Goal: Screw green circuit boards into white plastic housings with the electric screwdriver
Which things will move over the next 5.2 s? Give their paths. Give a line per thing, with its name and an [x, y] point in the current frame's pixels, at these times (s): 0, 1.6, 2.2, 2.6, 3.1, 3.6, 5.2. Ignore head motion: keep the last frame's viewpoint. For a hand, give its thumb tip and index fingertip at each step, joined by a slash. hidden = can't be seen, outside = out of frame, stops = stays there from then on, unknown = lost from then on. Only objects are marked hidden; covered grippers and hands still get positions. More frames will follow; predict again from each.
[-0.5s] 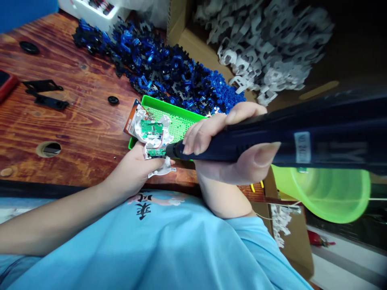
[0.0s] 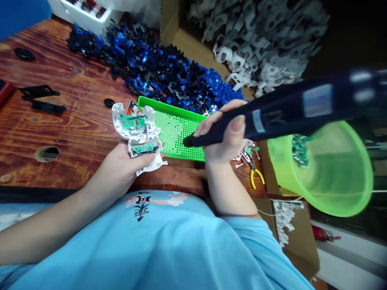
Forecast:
dark blue electric screwdriver: [272, 118] hidden [260, 116] [245, 116] [275, 121] [247, 116] hidden
white plastic housing with two green circuit boards: [139, 137] [149, 140] [143, 139] [143, 139] [143, 139] [143, 139] [156, 147]
left hand: [161, 153]/[159, 136] [168, 158]/[170, 143] [164, 155]/[163, 136] [163, 155]/[161, 133] [163, 156]/[162, 134] [164, 157]/[160, 126] [179, 166]/[174, 140]

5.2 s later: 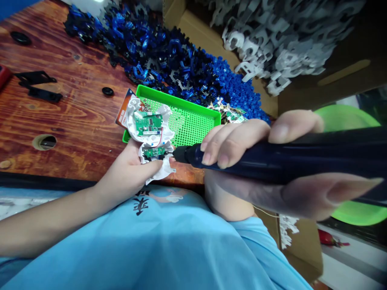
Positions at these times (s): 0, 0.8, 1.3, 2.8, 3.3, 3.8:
dark blue electric screwdriver: hidden [309, 133] [273, 122] hidden hidden [308, 119]
white plastic housing with two green circuit boards: [152, 139] [126, 127] [140, 131] [168, 159] [168, 163] [140, 148]
left hand: [176, 160]/[173, 132] [157, 144]/[154, 129] [161, 148]/[151, 116] [176, 172]/[176, 147] [175, 178]/[175, 148] [153, 158]/[150, 136]

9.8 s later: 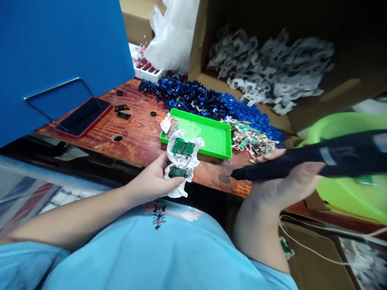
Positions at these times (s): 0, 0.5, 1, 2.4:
dark blue electric screwdriver: [323, 158] [382, 169] stops
white plastic housing with two green circuit boards: [181, 161] [191, 182] [200, 199] [210, 182]
left hand: [188, 179]/[186, 158] [200, 205]/[195, 176] [209, 218]/[209, 181] [197, 192]/[210, 188]

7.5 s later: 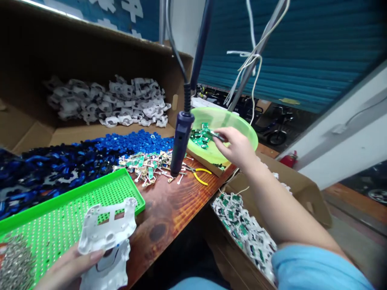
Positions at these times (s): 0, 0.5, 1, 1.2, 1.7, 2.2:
white plastic housing: hidden [100, 261] outside outside outside outside
green circuit board: [216, 135] [187, 181] [144, 248] [149, 237] [112, 275] [114, 275]
right hand: [214, 139]/[213, 133] [158, 239]/[153, 237] [154, 261]/[145, 265] [162, 248]/[150, 251] [132, 285]/outside outside

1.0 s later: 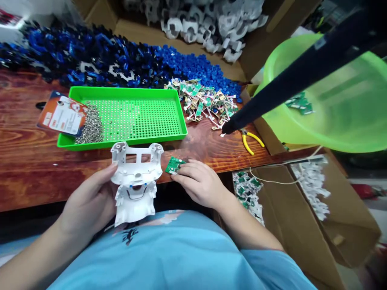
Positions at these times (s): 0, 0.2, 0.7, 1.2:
white plastic housing: [136, 181] [142, 177] [155, 184] [152, 188]
green circuit board: [175, 166] [184, 161] [153, 167] [153, 168]
left hand: [122, 160]/[141, 153] [128, 160]/[146, 154] [142, 162]/[158, 156] [153, 175]/[154, 160]
right hand: [181, 179]/[173, 177] [191, 175]/[182, 171] [166, 183]/[154, 180] [161, 186]/[151, 182]

